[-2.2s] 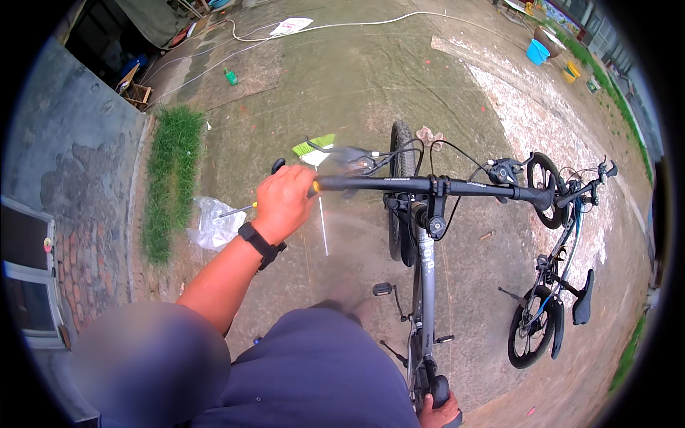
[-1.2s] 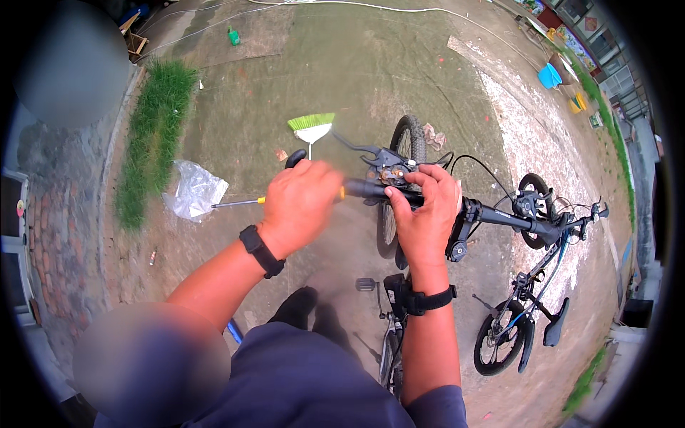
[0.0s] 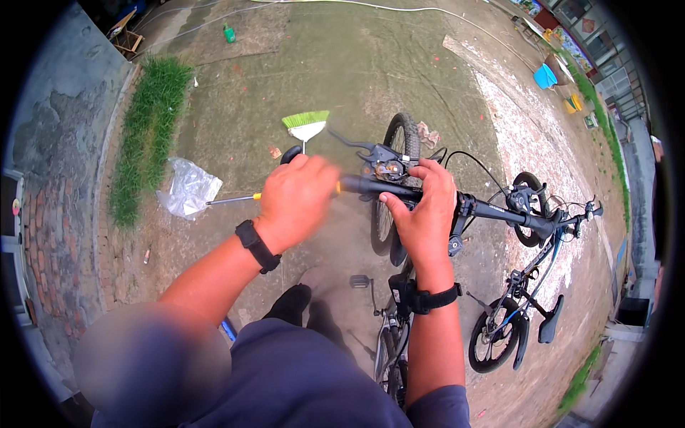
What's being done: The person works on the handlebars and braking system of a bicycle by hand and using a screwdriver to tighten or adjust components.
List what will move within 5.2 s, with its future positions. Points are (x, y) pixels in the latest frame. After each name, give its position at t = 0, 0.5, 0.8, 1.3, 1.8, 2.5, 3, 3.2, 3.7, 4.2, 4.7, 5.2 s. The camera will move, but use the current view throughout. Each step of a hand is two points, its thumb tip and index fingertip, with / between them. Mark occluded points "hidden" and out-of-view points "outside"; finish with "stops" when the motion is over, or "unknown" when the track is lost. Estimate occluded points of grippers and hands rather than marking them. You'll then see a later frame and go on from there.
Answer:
green and yellow screwdriver: (258, 196) (256, 198) (317, 197) (231, 279) (157, 284) (119, 185) (113, 162) (111, 164) (95, 168) (94, 173) (90, 197) (108, 269)
black plastic shifter cover: hidden hidden hidden hidden hidden (19, 215) (19, 215) (19, 215) (24, 212) (23, 213) (33, 187) (95, 249)
grey mountain bike: (407, 267) (406, 270) (409, 273) (424, 259) stops
left hand: (324, 192)/(331, 176) (322, 194)/(328, 177) (325, 204)/(324, 172) (251, 287)/(238, 270) (153, 291)/(149, 269) (56, 260)/(55, 260) (24, 230)/(21, 228) (22, 222)/(19, 219) (25, 218)/(22, 213) (24, 218)/(22, 215) (34, 193)/(33, 189) (94, 254)/(101, 242)
right hand: (389, 198)/(414, 174) (389, 202)/(412, 172) (391, 201)/(417, 170) (354, 234)/(370, 199) (179, 299)/(167, 287) (121, 191)/(117, 183) (111, 170)/(114, 165) (109, 174)/(113, 168) (93, 179)/(99, 174) (91, 181)/(98, 177) (88, 206)/(89, 203) (95, 260)/(101, 252)

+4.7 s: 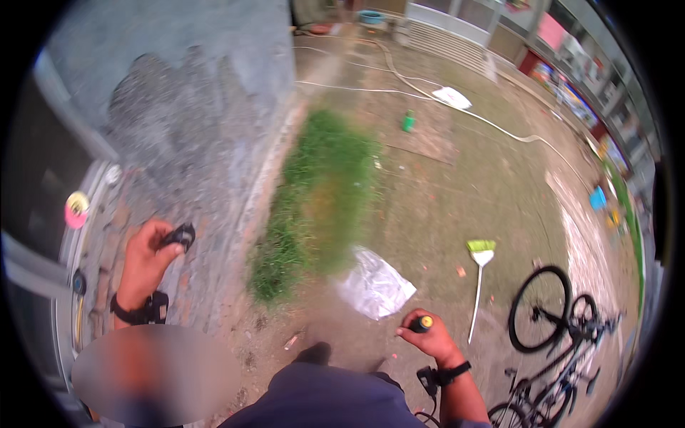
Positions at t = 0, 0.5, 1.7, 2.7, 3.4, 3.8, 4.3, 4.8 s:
green and yellow screwdriver: (421, 324) (502, 394) (575, 359) (577, 353) (577, 351) stops
black plastic shifter cover: (180, 236) (499, 384) (592, 318) stops
left hand: (178, 249)/(173, 237) (490, 389)/(496, 376) (584, 324)/(593, 311) stops
right hand: (398, 332)/(405, 329) (491, 394)/(494, 384) (574, 353)/(572, 351) (575, 349)/(573, 347) (575, 348)/(573, 346) (576, 346)/(574, 344) stops

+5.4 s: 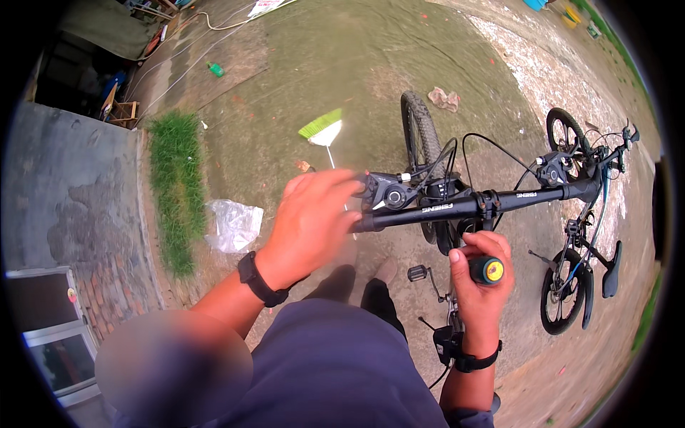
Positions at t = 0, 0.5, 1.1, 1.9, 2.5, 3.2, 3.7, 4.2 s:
green and yellow screwdriver: (485, 270) (524, 258) (488, 224) (497, 226) (497, 227) (498, 229) (498, 230) hidden
grey mountain bike: (458, 238) (458, 238) (466, 257) (466, 258) (466, 260) (466, 264) (467, 264) hidden
left hand: (354, 220)/(359, 186) (353, 229)/(350, 186) (375, 229)/(374, 191) (390, 216)/(391, 181) (389, 218)/(393, 184) (385, 222)/(386, 183) (385, 222)/(386, 184) (387, 214)/(396, 191)
right hand: (451, 255)/(467, 237) (496, 241)/(527, 212) (480, 226)/(486, 197) (477, 223)/(492, 198) unknown

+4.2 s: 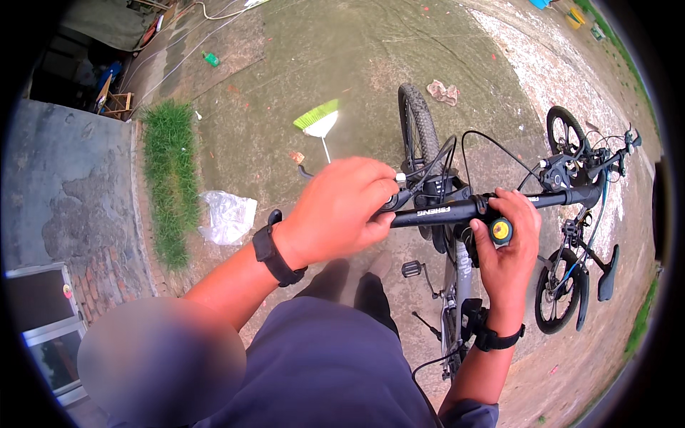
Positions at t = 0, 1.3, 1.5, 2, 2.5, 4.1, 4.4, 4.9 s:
left hand: (382, 214)/(393, 191) (354, 238)/(347, 192) (355, 238)/(347, 194) (353, 238)/(346, 193) (357, 237)/(346, 197) (355, 236)/(337, 215) (355, 238)/(339, 216) (361, 239)/(353, 207)

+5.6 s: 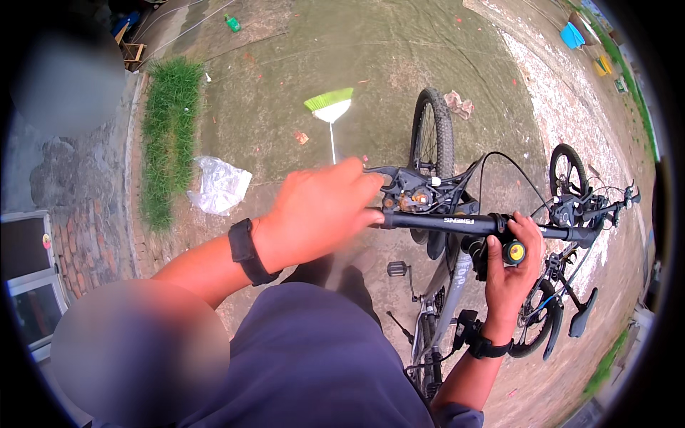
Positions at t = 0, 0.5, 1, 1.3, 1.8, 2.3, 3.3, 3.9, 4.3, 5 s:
green and yellow screwdriver: (514, 253) (515, 251) (517, 248) (520, 245) (530, 236) (534, 235) stops
grey mountain bike: (460, 273) (461, 271) (466, 268) (467, 268) (475, 267) (479, 267) (484, 266) stops
left hand: (373, 224)/(381, 183) (365, 237)/(382, 182) (371, 231)/(387, 176) (371, 230)/(386, 175) (388, 222)/(407, 172) (397, 220)/(420, 167) (403, 220)/(429, 168) (406, 219)/(431, 168) (405, 219)/(429, 167) (409, 216)/(419, 183)
right hand: (494, 240)/(511, 224) (495, 239)/(513, 224) (498, 235)/(516, 221) (499, 234)/(518, 219) (511, 227)/(529, 213) (515, 225)/(533, 211) (517, 224)/(535, 210) unknown

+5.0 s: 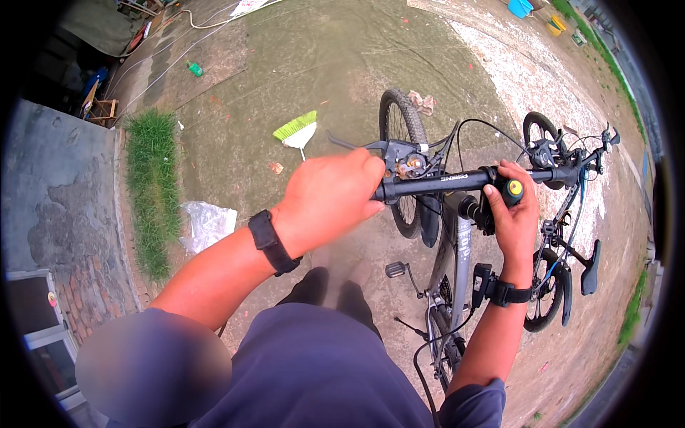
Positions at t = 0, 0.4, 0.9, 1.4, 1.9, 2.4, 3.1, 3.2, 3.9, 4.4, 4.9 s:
green and yellow screwdriver: (512, 193) (512, 190) (501, 196) (485, 210) (495, 217) (420, 259) (171, 283) (151, 283) (68, 290) (52, 288) (58, 294)
black plastic shifter cover: hidden hidden hidden hidden (232, 219) (249, 324) (206, 358) (195, 364) (145, 374) (83, 358) (69, 338)
grey mountain bike: (462, 238) (463, 237) (460, 243) (448, 253) (447, 257) (403, 296) hidden hidden hidden hidden hidden
left hand: (372, 208)/(372, 174) (372, 206)/(372, 173) (361, 214)/(366, 158) (349, 229)/(349, 171) (255, 188)/(258, 167) (242, 308)/(243, 299) (206, 358)/(204, 354) (198, 367)/(194, 363) (149, 379)/(150, 379) (88, 363)/(87, 364) (73, 345)/(72, 344)
right hand: (488, 190)/(501, 172) (489, 188)/(501, 170) (480, 194)/(494, 175) (465, 208)/(479, 186) (476, 215)/(491, 189) (391, 271)/(404, 242) (174, 292)/(167, 274) (154, 290)/(146, 274) (65, 283)/(65, 279) (53, 281)/(49, 280) (56, 281)/(53, 286)

